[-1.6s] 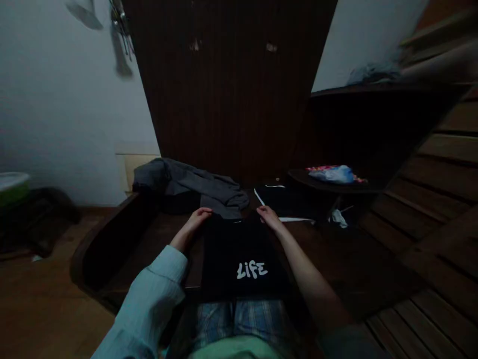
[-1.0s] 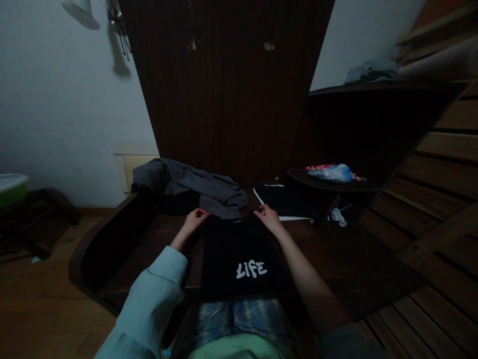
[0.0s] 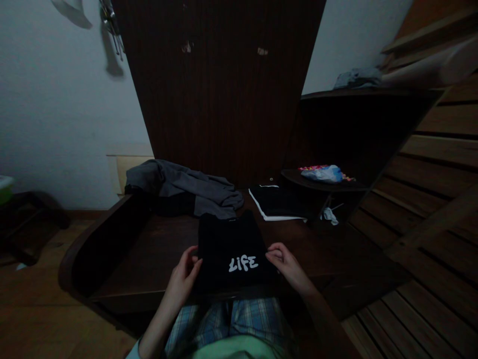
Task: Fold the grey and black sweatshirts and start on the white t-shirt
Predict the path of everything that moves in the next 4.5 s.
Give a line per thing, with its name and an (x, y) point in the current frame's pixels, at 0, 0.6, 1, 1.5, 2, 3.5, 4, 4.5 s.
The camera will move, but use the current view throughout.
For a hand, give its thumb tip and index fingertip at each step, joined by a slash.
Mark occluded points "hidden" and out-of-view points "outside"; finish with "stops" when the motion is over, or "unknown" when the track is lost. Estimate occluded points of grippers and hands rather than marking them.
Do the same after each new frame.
left hand: (201, 259)/(199, 248) (201, 280)/(198, 254) (198, 281)/(196, 255) (197, 288)/(194, 263) (193, 290)/(190, 263) (191, 275)/(191, 261) (192, 269)/(185, 254) (193, 264)/(190, 257)
right hand: (266, 254)/(268, 252) (277, 283)/(272, 252) (274, 274)/(273, 253) (276, 277)/(274, 257) (273, 282)/(274, 256) (275, 262)/(272, 253) (272, 262)/(274, 251) (271, 257)/(270, 250)

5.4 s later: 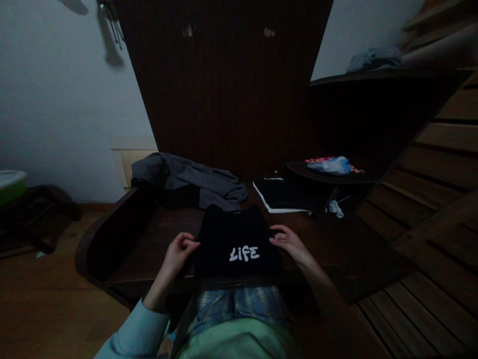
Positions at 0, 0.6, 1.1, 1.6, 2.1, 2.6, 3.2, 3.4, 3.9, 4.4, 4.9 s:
black sweatshirt with white lettering: (236, 240) (236, 240) (237, 239) (236, 204) (231, 205) (232, 207) (232, 210) (236, 228) (245, 252) (277, 214) (288, 187)
left hand: (201, 243)/(192, 240) (207, 229)/(201, 223) unknown
right hand: (270, 240)/(271, 230) (261, 230)/(265, 222) (255, 223)/(260, 216) (255, 194)/(260, 181) (255, 212)/(261, 216) (258, 215)/(265, 217) (254, 213)/(258, 217) (262, 224)/(261, 226) (275, 239)/(268, 238) (297, 201)/(293, 189) (300, 177)/(303, 169)

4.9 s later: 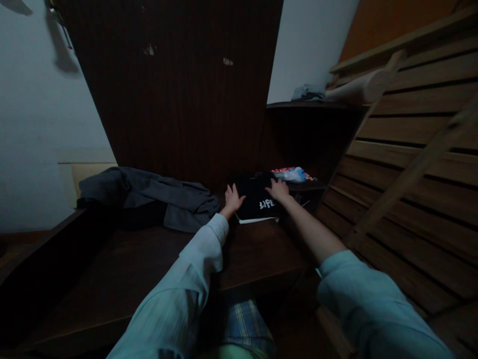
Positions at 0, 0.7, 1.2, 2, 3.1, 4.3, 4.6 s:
left hand: (245, 197)/(237, 183) (244, 214)/(244, 208) (243, 214)/(242, 206) (165, 214)/(168, 210) (168, 217)/(172, 215) stops
right hand: (267, 187)/(269, 179) (259, 197)/(267, 193) (245, 200)/(249, 200) (234, 205)/(232, 200) (202, 216)/(204, 209) (208, 212)/(208, 214) (207, 213)/(210, 214)

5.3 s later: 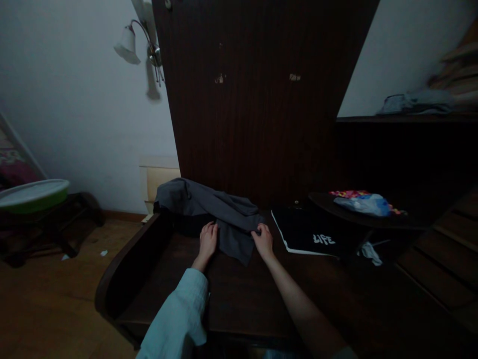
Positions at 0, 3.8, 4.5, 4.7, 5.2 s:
grey sweatshirt: (217, 210) (239, 274) (255, 295) (246, 294) (240, 289)
right hand: (254, 232)/(256, 232) (248, 247)/(247, 237) (260, 245)/(251, 241) (257, 235)/(252, 232) (269, 224)/(265, 220)

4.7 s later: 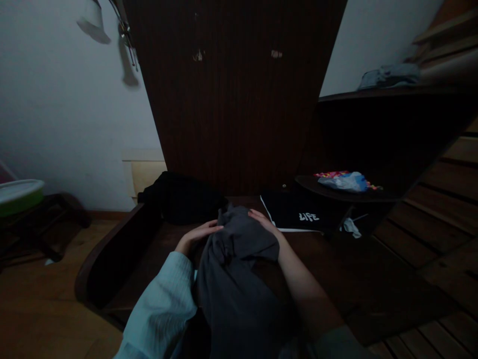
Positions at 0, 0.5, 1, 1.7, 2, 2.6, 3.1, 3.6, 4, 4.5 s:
grey sweatshirt: (236, 271) (231, 268) (228, 270) (227, 270) (225, 270) (227, 263) (228, 267) (226, 269) (230, 273) (226, 264)
left hand: (221, 228)/(224, 222) (210, 218)/(209, 213) (206, 215)/(208, 215) (219, 224)/(220, 219) (217, 224)/(217, 217) (192, 206)/(197, 206) (216, 214)/(211, 200) (222, 223)/(220, 215) (226, 233)/(228, 226) (199, 207)/(198, 201)
right hand: (245, 216)/(241, 215) (258, 206)/(254, 203) (238, 225)/(236, 218) (236, 226)/(235, 214) (232, 232)/(227, 225) unknown

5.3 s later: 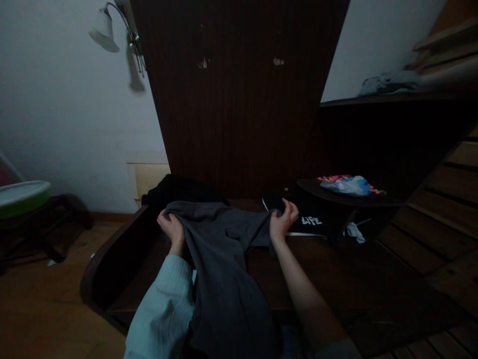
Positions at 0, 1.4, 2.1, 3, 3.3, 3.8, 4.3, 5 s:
grey sweatshirt: (223, 269) (230, 279) (252, 269) (250, 271) (248, 269) (252, 269) (259, 270) (255, 270)
left hand: (170, 215)/(167, 209) (208, 238)/(202, 230) (201, 243)/(201, 236) (217, 234)/(215, 234) (197, 220)/(191, 212) (201, 228)/(201, 226) (193, 221)/(193, 221) (183, 216)/(184, 215)
right hand: (276, 210)/(280, 200) (262, 247)/(264, 242) (302, 202)/(307, 187) (292, 233)/(286, 231) (302, 233)/(306, 232) (296, 232)/(298, 240) (330, 233)/(313, 229) (356, 209)/(356, 209)

